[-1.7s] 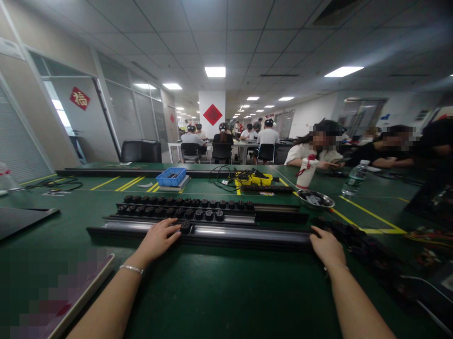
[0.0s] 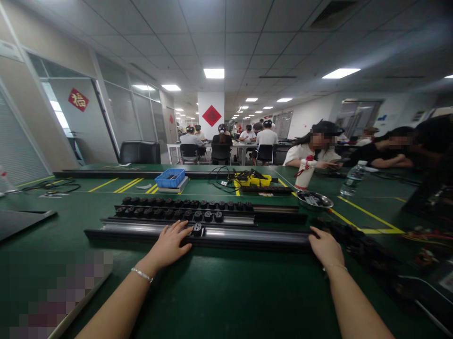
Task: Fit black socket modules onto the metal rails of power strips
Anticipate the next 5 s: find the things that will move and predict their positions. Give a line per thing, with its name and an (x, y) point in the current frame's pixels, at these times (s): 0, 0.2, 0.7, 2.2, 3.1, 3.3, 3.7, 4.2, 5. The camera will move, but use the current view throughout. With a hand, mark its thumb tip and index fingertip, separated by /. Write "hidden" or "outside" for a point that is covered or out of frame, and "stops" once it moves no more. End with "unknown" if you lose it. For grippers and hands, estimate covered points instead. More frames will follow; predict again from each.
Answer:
black socket module: (197, 230) (199, 230) (201, 229) (208, 230) (212, 230) (213, 229) (213, 229) (217, 231) (220, 231)
left hand: (189, 245)/(193, 229) (191, 246)/(195, 229) (193, 247)/(197, 230) (200, 249)/(204, 230) (203, 249)/(207, 229) (203, 249)/(207, 229) (202, 250)/(207, 231) (206, 252)/(211, 232) (207, 254)/(215, 232)
right hand: (312, 234)/(311, 228) (312, 234)/(311, 228) (312, 234)/(311, 228) (312, 234)/(311, 228) (313, 235)/(311, 229) (312, 235)/(310, 228) (264, 236)/(256, 229) (246, 249)/(237, 235) (239, 252)/(228, 236)

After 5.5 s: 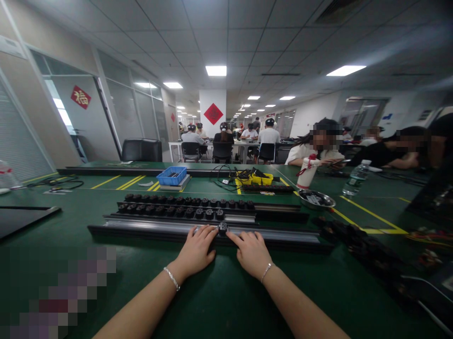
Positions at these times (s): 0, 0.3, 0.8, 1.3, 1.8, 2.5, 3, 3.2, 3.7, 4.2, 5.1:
black socket module: (223, 228) (224, 228) (227, 228) (229, 229) (232, 229) (240, 230) (243, 230) (243, 230) (246, 230) (251, 231) (258, 230)
right hand: (240, 249)/(227, 233) (240, 248)/(228, 234) (241, 246)/(231, 235) (242, 245)/(232, 235) (246, 245)/(236, 237) (253, 244)/(245, 240) (255, 243)/(247, 239) (256, 243)/(248, 239) (259, 243)/(251, 240) (264, 241)/(257, 240) (271, 241)/(262, 241)

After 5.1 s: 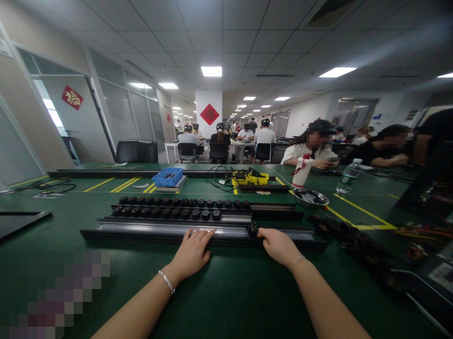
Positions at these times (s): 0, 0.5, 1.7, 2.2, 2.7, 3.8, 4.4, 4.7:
black socket module: (253, 230) (257, 230) (265, 229) (267, 227) (272, 228) (279, 229) (282, 229) (283, 229)
right hand: (267, 239)/(258, 240) (271, 238)/(264, 240) (260, 231)/(261, 228) (263, 231)/(267, 221) (268, 231)/(273, 223) (275, 231)/(280, 227) (276, 231)/(285, 226) (277, 231)/(285, 225)

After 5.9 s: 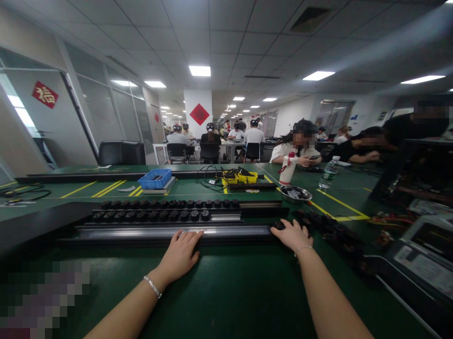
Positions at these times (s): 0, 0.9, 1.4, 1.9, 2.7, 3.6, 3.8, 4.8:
black socket module: (280, 225) (286, 225) (287, 224) (290, 225) (298, 224) (303, 225) (303, 225) (307, 225)
right hand: (273, 226)/(282, 221) (278, 226)/(288, 221) (279, 226)/(289, 220) (283, 226)/(291, 220) (291, 226)/(297, 220) (295, 226)/(301, 221) (295, 226)/(301, 221) (300, 226)/(305, 223)

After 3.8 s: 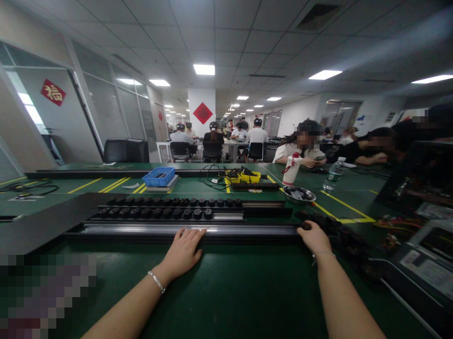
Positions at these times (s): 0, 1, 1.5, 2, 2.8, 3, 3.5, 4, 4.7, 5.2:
black socket module: (306, 226) (310, 227) (317, 227) (319, 228) (324, 229) hidden hidden hidden hidden hidden
long black metal rail: (195, 234) (195, 234) (195, 234) (195, 234) (195, 234) (195, 234) (187, 224) (197, 194) (204, 192) (207, 196)
right hand: (298, 227)/(304, 223) (304, 228)/(308, 224) (308, 228)/(314, 226) unknown

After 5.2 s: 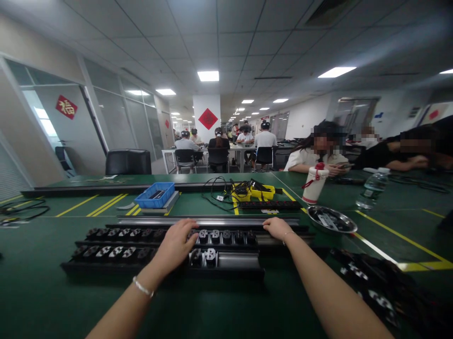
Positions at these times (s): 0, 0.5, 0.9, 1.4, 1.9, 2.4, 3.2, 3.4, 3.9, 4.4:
long black metal rail: (209, 224) (198, 230) stops
metal rail filled with socket modules: (163, 263) (158, 264) (154, 280) (153, 287) stops
black socket module: (211, 255) (211, 255) (211, 255) (220, 276) (223, 274) (224, 275) (226, 275) stops
left hand: (196, 233)/(198, 228) (195, 276)/(199, 265) (197, 288)/(202, 280) (200, 295)/(205, 293) stops
right hand: (265, 225)/(263, 226) (240, 274)/(239, 267) (245, 285)/(252, 287) (222, 286)/(223, 267) (219, 281)/(222, 270) (219, 281)/(222, 271) (223, 281)/(226, 272) (225, 280)/(227, 273) stops

